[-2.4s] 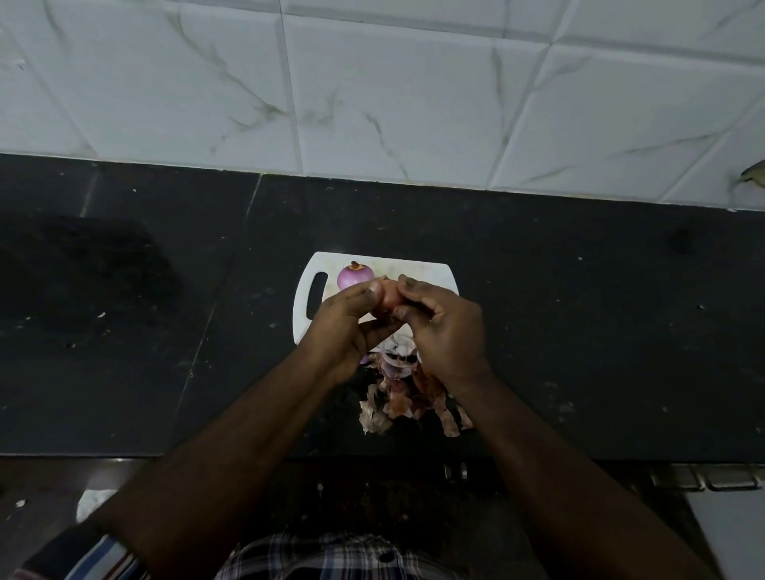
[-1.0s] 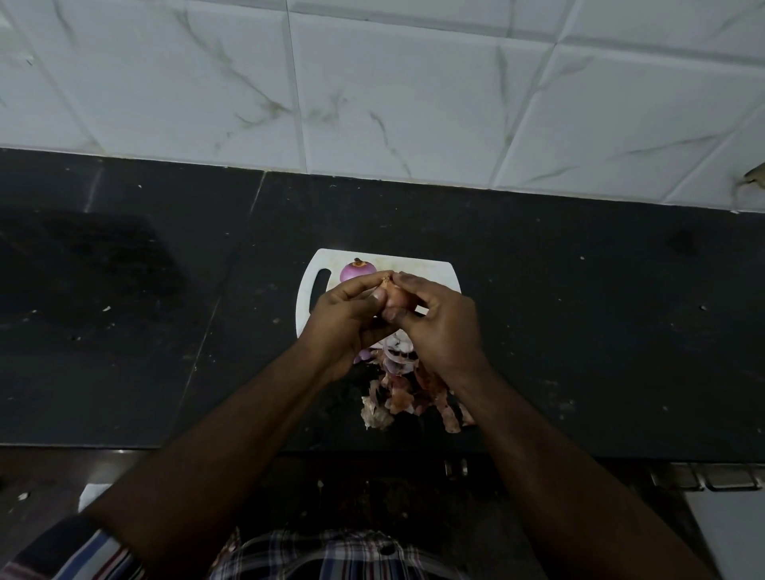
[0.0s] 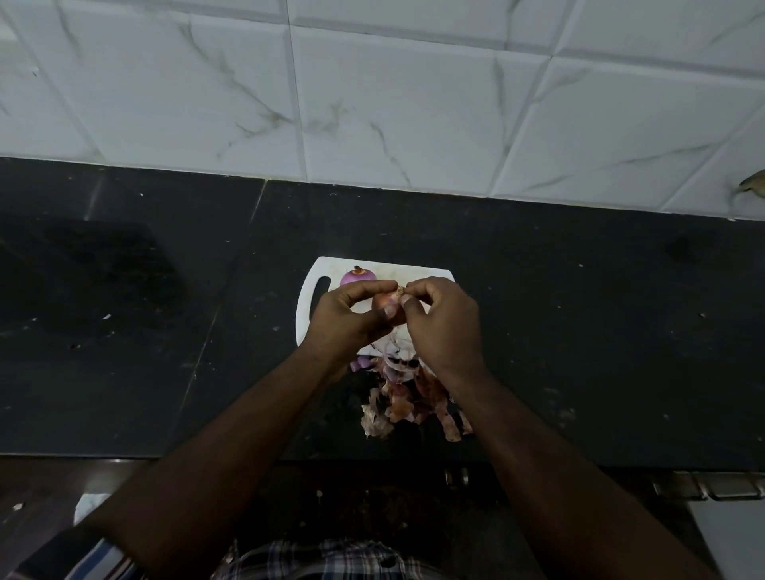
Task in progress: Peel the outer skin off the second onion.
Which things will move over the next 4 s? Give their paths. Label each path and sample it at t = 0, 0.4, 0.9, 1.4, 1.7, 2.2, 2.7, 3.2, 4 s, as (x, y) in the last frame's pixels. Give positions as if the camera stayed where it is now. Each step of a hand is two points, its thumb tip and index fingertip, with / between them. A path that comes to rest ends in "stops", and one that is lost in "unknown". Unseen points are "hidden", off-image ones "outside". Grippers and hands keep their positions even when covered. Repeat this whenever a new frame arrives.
small red onion with brown skin: (390, 307) (383, 301) (390, 316) (384, 313) (386, 312) (388, 317) (386, 319) (383, 317) (379, 319)
left hand: (395, 310)/(397, 289) (376, 307)/(379, 285) (385, 326)/(392, 301) (380, 330)/(388, 295) (380, 323)/(387, 291) (381, 315)/(394, 295) (380, 308)/(393, 294) stops
right hand: (410, 296)/(407, 291) (420, 320)/(413, 324) (388, 312)/(398, 290) (394, 311)/(393, 293) (395, 309)/(392, 287) (384, 328)/(397, 309) (387, 336)/(398, 318) (388, 336)/(396, 310) (394, 319)/(398, 303)

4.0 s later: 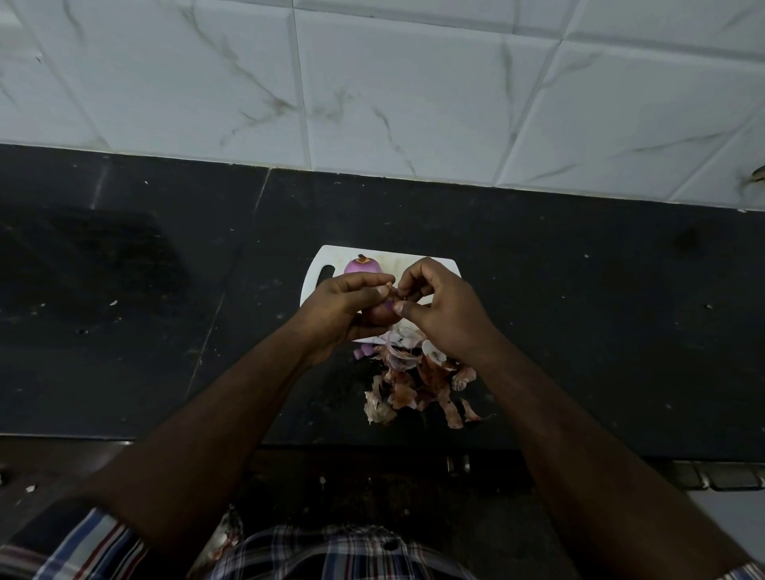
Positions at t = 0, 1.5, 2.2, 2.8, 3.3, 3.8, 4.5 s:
right hand: (398, 306)/(402, 290) (404, 297)/(390, 281) (402, 308)/(399, 280) (390, 324)/(393, 291) (388, 317)/(398, 287) stops

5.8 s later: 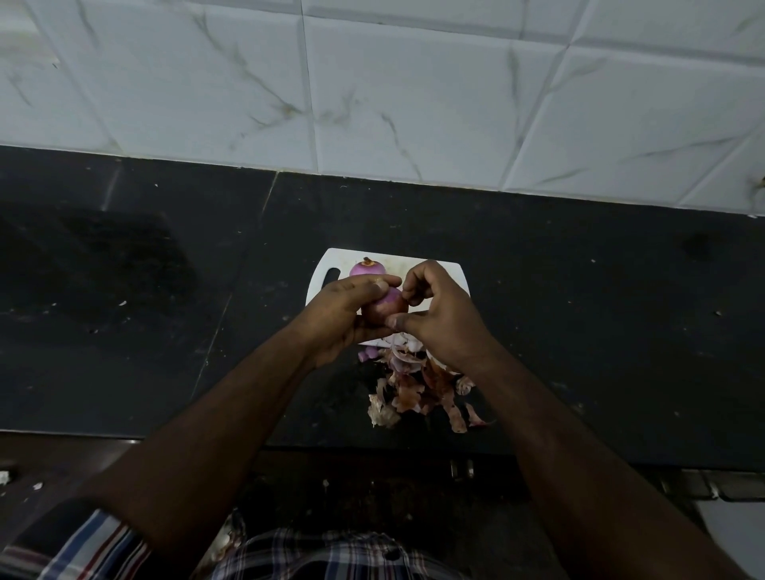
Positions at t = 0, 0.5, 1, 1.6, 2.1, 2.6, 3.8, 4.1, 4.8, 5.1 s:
small red onion with brown skin: (386, 307) (388, 306) (387, 308) (377, 302) (384, 307) (386, 307) (398, 297) stops
left hand: (383, 288)/(401, 286) (386, 289)/(405, 286) (387, 290)/(405, 290) (376, 285)/(385, 287) (383, 289)/(395, 293) (384, 290)/(392, 295) (386, 280)/(402, 288) (392, 299)/(404, 277) (385, 288)/(394, 285) (382, 288)/(398, 273)
right hand: (389, 323)/(405, 294) (392, 322)/(408, 300) (402, 306)/(406, 290) (408, 341)/(408, 328) (389, 322)/(396, 296) (395, 320)/(401, 308) (382, 320)/(400, 269) (396, 315)/(405, 266) (397, 308)/(403, 269) (403, 307)/(409, 271)

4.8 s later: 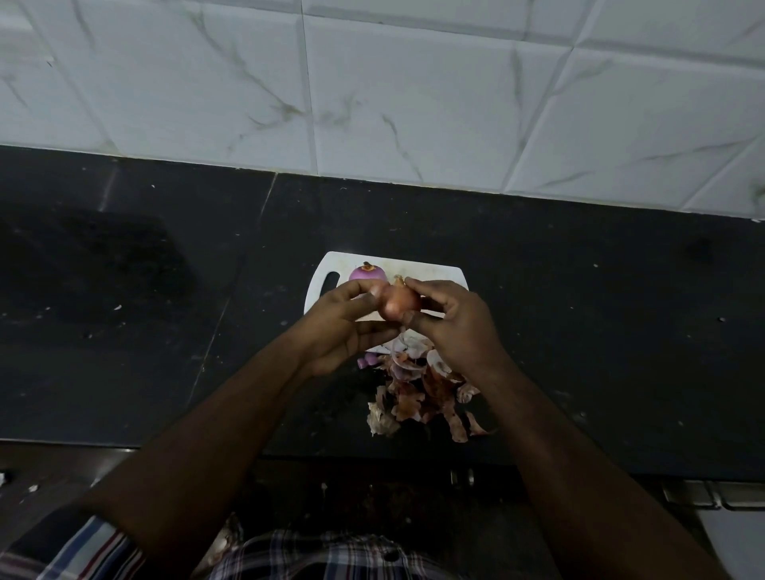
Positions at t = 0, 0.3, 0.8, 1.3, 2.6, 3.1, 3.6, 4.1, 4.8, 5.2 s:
right hand: (398, 316)/(404, 276) (403, 315)/(410, 278) (419, 302)/(416, 287) (400, 321)/(415, 293) (397, 316)/(414, 301) (396, 316)/(418, 300) (407, 310)/(418, 293) (412, 310)/(415, 304) (392, 323)/(405, 290) (395, 317)/(411, 288)

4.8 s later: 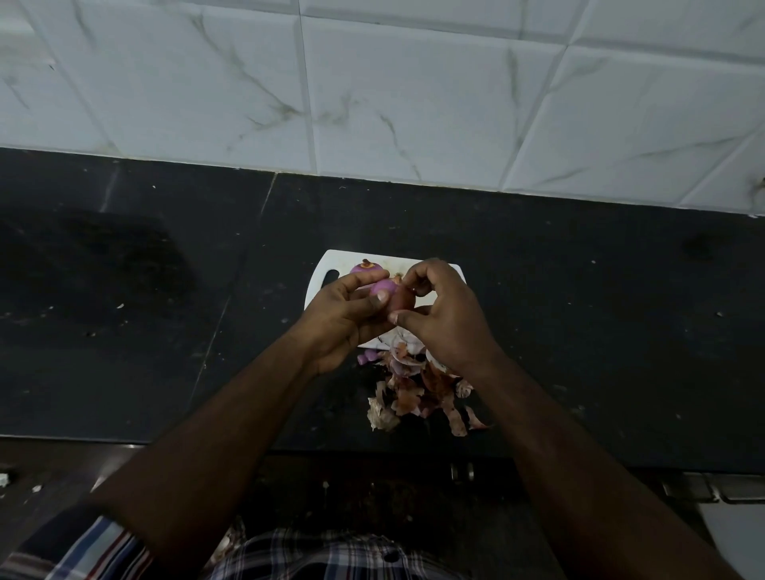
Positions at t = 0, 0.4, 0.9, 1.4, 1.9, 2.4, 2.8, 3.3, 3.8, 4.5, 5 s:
small red onion with brown skin: (392, 299) (393, 296) (389, 294) (392, 295) (391, 296) (384, 290) (375, 289) (364, 293) (385, 303) (397, 308) (390, 309)
left hand: (386, 298)/(390, 279) (389, 297)/(389, 277) (387, 294)/(387, 278) (391, 297)/(388, 278) (389, 295)/(387, 279) (381, 288)/(381, 275) (372, 287)/(374, 274) (360, 291)/(366, 278) (383, 299)/(385, 285) (390, 298)/(406, 298) (382, 297)/(400, 297)
right hand: (391, 318)/(403, 285) (394, 312)/(410, 283) (394, 312)/(409, 294) (393, 311)/(408, 286) (393, 311)/(407, 287) (385, 303)/(399, 288) (372, 300)/(387, 282) (367, 304)/(377, 286) (401, 308)/(396, 298) (397, 333)/(408, 295) (392, 328)/(407, 297)

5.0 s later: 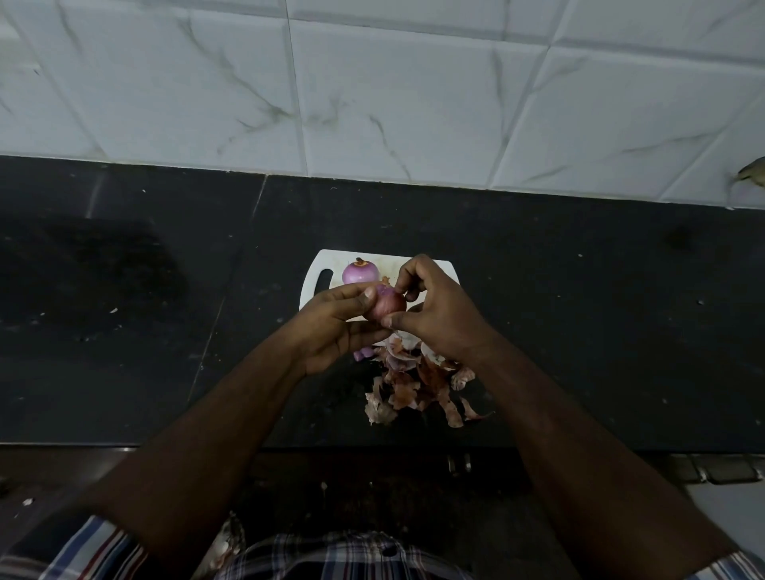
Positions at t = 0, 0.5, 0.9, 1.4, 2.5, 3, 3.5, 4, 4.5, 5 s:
left hand: (376, 293)/(394, 293) (378, 290)/(393, 290) (379, 290)/(394, 290) (379, 288)/(396, 290) (382, 285)/(397, 286) (382, 286)/(396, 286) (382, 292)/(393, 290) (373, 291)/(381, 291) (380, 286)/(394, 282) (381, 277)/(402, 283)
right hand: (387, 322)/(401, 291) (390, 316)/(404, 293) (389, 317)/(404, 290) (390, 316)/(404, 289) (390, 313)/(405, 290) (395, 310)/(406, 295) (405, 296)/(408, 289) (412, 314)/(412, 302) (382, 298)/(393, 261) (391, 289)/(399, 268)

